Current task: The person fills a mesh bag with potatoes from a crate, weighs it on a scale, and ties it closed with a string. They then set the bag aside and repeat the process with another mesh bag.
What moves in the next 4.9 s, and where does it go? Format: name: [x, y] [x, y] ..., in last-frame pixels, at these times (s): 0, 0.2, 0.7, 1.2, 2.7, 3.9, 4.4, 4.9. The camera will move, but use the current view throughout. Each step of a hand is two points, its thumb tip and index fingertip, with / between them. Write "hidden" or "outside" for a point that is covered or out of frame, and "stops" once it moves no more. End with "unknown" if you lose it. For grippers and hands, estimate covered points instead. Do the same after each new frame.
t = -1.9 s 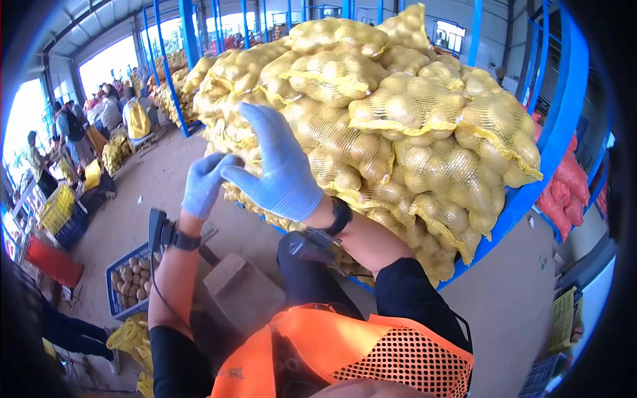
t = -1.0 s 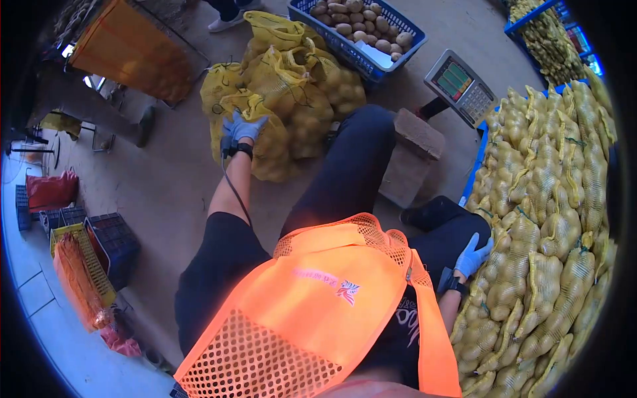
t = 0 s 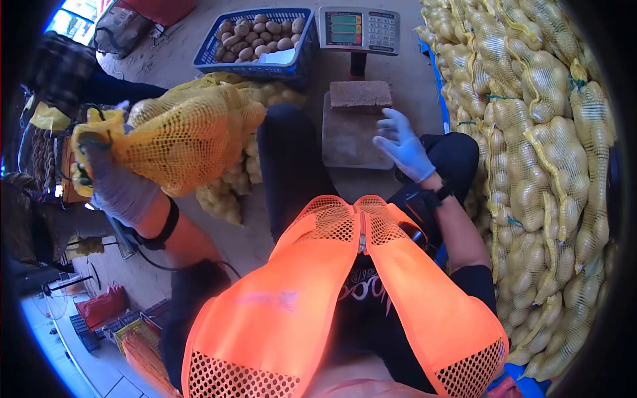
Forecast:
yellow mesh bag of potatoes: [184, 139] [236, 76] [373, 106] [375, 101] [362, 80] [368, 79] stops
white paper slip: hidden hidden hidden hidden [277, 61] [277, 61] [278, 58] [274, 37]
left hand: [86, 141]/[96, 117] [131, 38]/[136, 35] [375, 63]/[374, 61] [373, 85]/[368, 64] [337, 65]/[338, 63] [269, 42]/[268, 45] [274, 52]/[268, 50] [269, 32]/[262, 36]
right hand: [378, 140]/[388, 112] [349, 112]/[338, 113] [397, 114]/[373, 117] [404, 108]/[392, 121] [398, 76]/[395, 79] stops

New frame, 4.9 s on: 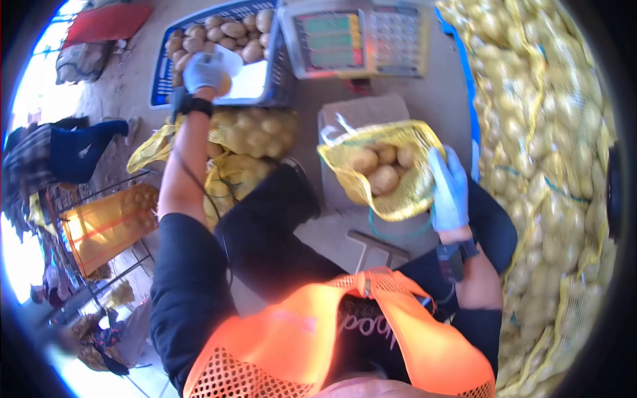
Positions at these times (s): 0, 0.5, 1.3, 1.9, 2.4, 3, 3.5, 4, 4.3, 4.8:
yellow mesh bag of potatoes: [383, 169] [406, 190] [394, 192] [384, 186] [374, 270] [382, 242] [375, 177] [385, 169] [396, 180] [373, 182]
white paper slip: [228, 62] [270, 95] [388, 209] hidden hidden hidden hidden hidden hidden hidden
left hand: [219, 55]/[213, 63] [403, 191]/[407, 184] [302, 128]/[301, 119] [415, 222]/[415, 202] [416, 202]/[414, 178] [495, 264]/[484, 254] [380, 217]/[384, 213] [382, 239]/[393, 234] [420, 264]/[415, 254] [395, 127]/[391, 125]
right hand: [435, 152]/[427, 150] [448, 161]/[440, 161] [497, 155]/[488, 141] [453, 197]/[428, 194] [501, 271]/[513, 252] [374, 164]/[376, 136] [389, 157]/[394, 172] [366, 169]/[377, 152] [359, 176]/[367, 158] [370, 182]/[371, 169]

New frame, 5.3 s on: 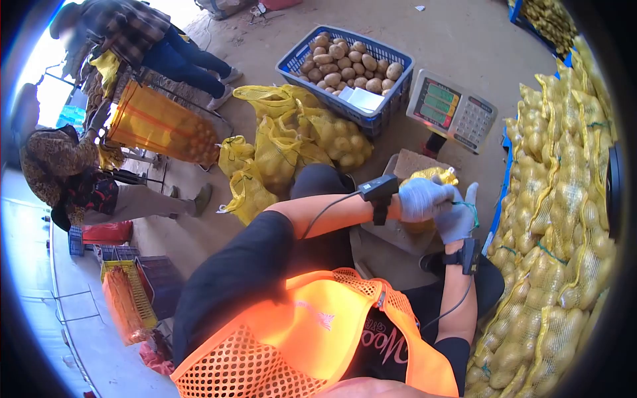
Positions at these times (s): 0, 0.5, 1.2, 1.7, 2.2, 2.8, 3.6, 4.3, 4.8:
yellow mesh bag of potatoes: [426, 199] [411, 207] [405, 197] [422, 199] [430, 196] [432, 197] [434, 205] [402, 222] hidden
left hand: [447, 205]/[449, 196] [436, 171]/[435, 173] [439, 197]/[448, 187] [427, 190]/[425, 185] [433, 206]/[433, 204] [435, 195]/[429, 194] [440, 187]/[441, 187] [381, 203]/[395, 207] unknown
right hand: [440, 195]/[436, 183] [430, 202]/[439, 185] [460, 191]/[442, 191] [433, 204]/[441, 191] [445, 188]/[445, 190] [445, 188]/[441, 186] [443, 183]/[444, 179] [419, 226]/[423, 220] unknown

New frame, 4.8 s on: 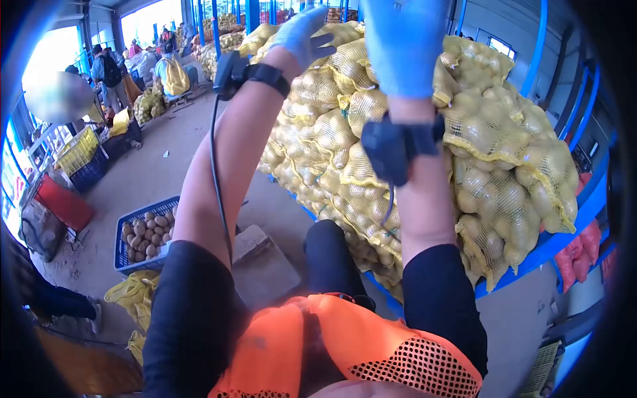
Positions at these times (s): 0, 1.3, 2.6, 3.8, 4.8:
yellow mesh bag of potatoes: hidden [197, 367] [252, 241] [243, 241] [245, 245]
left hand: [318, 16]/[324, 16] [178, 366]/[178, 366] [240, 225]/[240, 228] [237, 234]/[229, 224] [240, 236]/[231, 229]
right hand: outside [307, 245]/[312, 224] [273, 237]/[256, 244] [265, 241]/[265, 259] [274, 203]/[281, 218]

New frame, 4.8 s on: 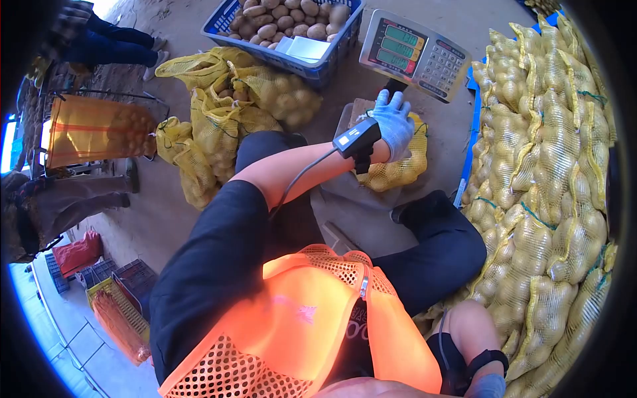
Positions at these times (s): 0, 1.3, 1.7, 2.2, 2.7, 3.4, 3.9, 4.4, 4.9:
yellow mesh bag of potatoes: [398, 159] [393, 163] [390, 161] [407, 151] [398, 147] [411, 146] [401, 154] [412, 165] [406, 157]
left hand: [405, 144]/[403, 121] [418, 139]/[406, 127] [408, 131]/[404, 117] [349, 46]/[337, 28] [398, 118]/[388, 112] [382, 106]/[378, 104] [408, 153]/[403, 141] [406, 162]/[413, 153] [403, 156]/[402, 136]
right hand: outside [423, 134]/[426, 146] [419, 139]/[418, 139] [444, 165]/[445, 168] [420, 169]/[431, 172] [441, 181]/[441, 152] [430, 164]/[431, 156] [463, 151]/[457, 144] [452, 148]/[447, 147]

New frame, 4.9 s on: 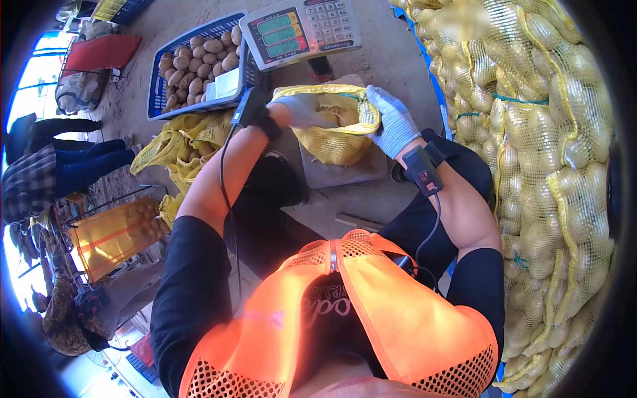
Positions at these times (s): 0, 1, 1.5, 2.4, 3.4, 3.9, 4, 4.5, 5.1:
yellow mesh bag of potatoes: [336, 126] [318, 115] [318, 115] [326, 122] [353, 137] [349, 159] [346, 156] [331, 126] [342, 129]
white paper slip: [227, 84] [229, 83] [235, 84] [292, 59] hidden hidden hidden hidden hidden
left hand: [336, 127]/[333, 107] [227, 88]/[217, 79] [231, 86]/[227, 86] [286, 83]/[279, 87] [355, 127]/[352, 108] [409, 85]/[400, 117] [398, 72]/[391, 107] [355, 174]/[363, 162] [360, 213]/[362, 202]
right hand: [373, 90]/[367, 92] [391, 66]/[400, 55] [371, 69]/[371, 63] [347, 101]/[350, 95] [391, 95]/[410, 99] [331, 143]/[336, 108] [330, 144]/[326, 127] [328, 103]/[326, 108] [316, 134]/[322, 115]

